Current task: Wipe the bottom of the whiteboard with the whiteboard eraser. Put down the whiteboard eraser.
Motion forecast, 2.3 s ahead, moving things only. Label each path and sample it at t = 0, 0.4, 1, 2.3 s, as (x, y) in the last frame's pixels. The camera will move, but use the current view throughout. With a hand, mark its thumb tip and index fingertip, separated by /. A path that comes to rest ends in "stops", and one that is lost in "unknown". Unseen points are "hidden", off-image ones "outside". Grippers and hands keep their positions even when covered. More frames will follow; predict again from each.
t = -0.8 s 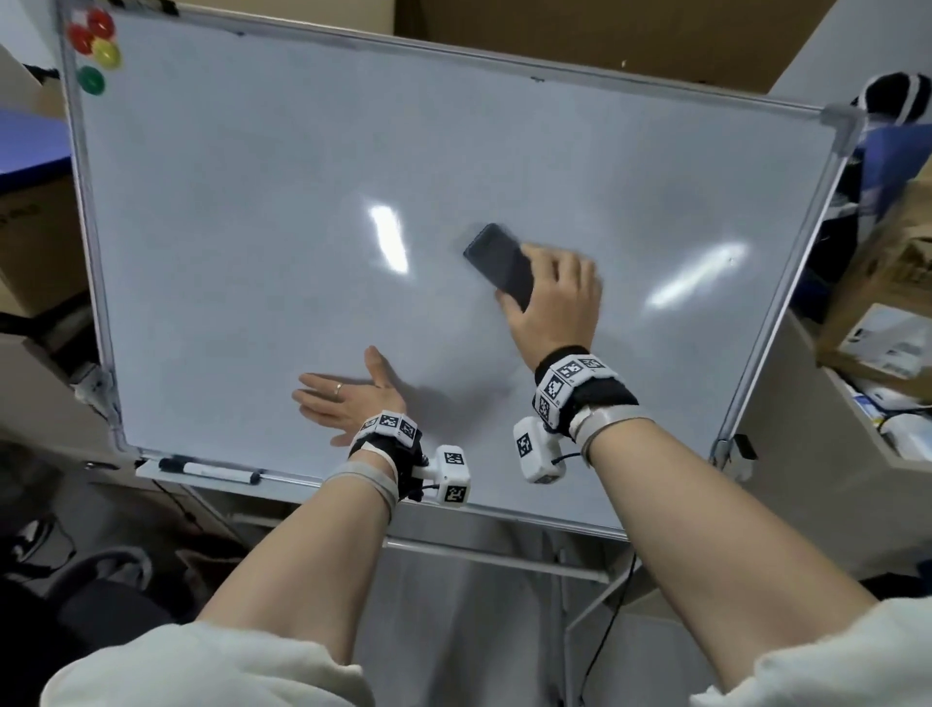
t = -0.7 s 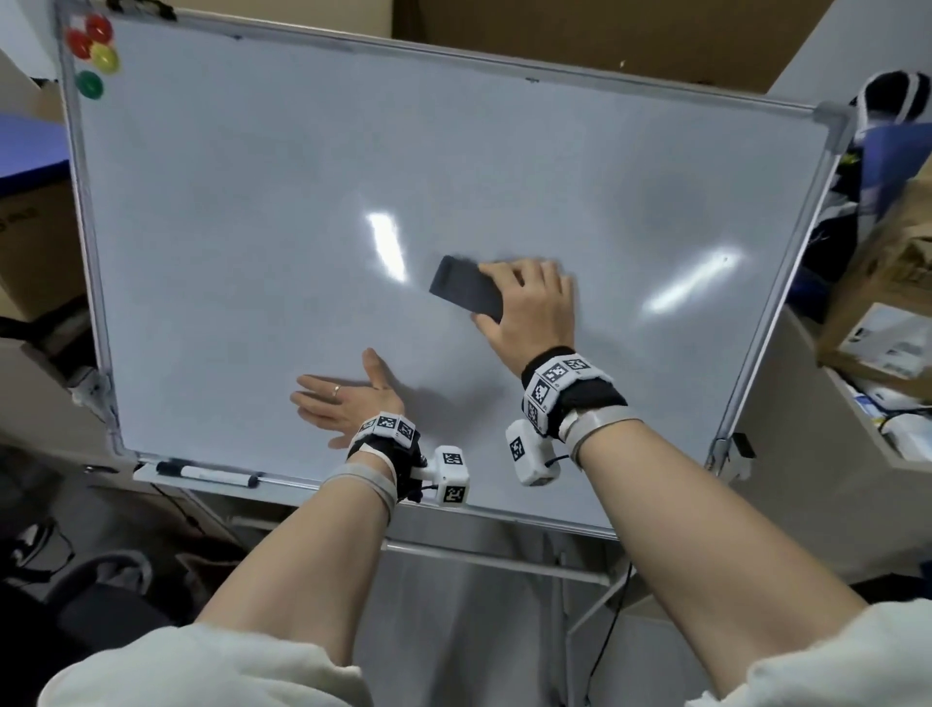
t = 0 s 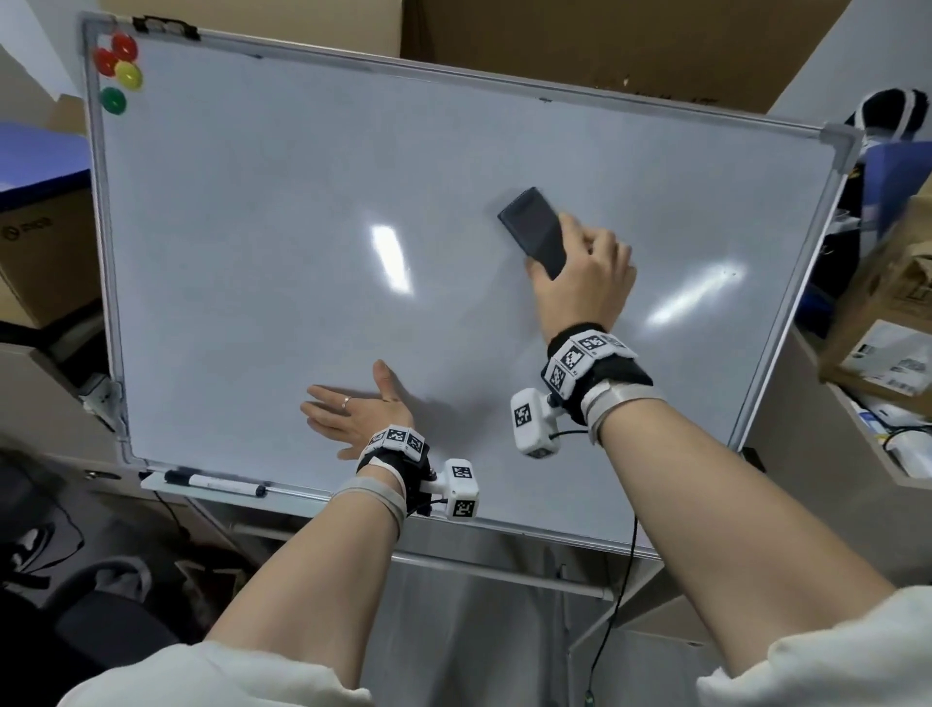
black whiteboard eraser: (540, 236) (535, 256) (447, 354) (288, 492)
left hand: (376, 362)/(314, 393) (373, 369)/(309, 394) (333, 401)/(307, 402) (216, 477)/(224, 489)
right hand: (530, 266)/(558, 224) (517, 285)/(555, 251) (449, 385)/(465, 350) (292, 505)/(304, 470)

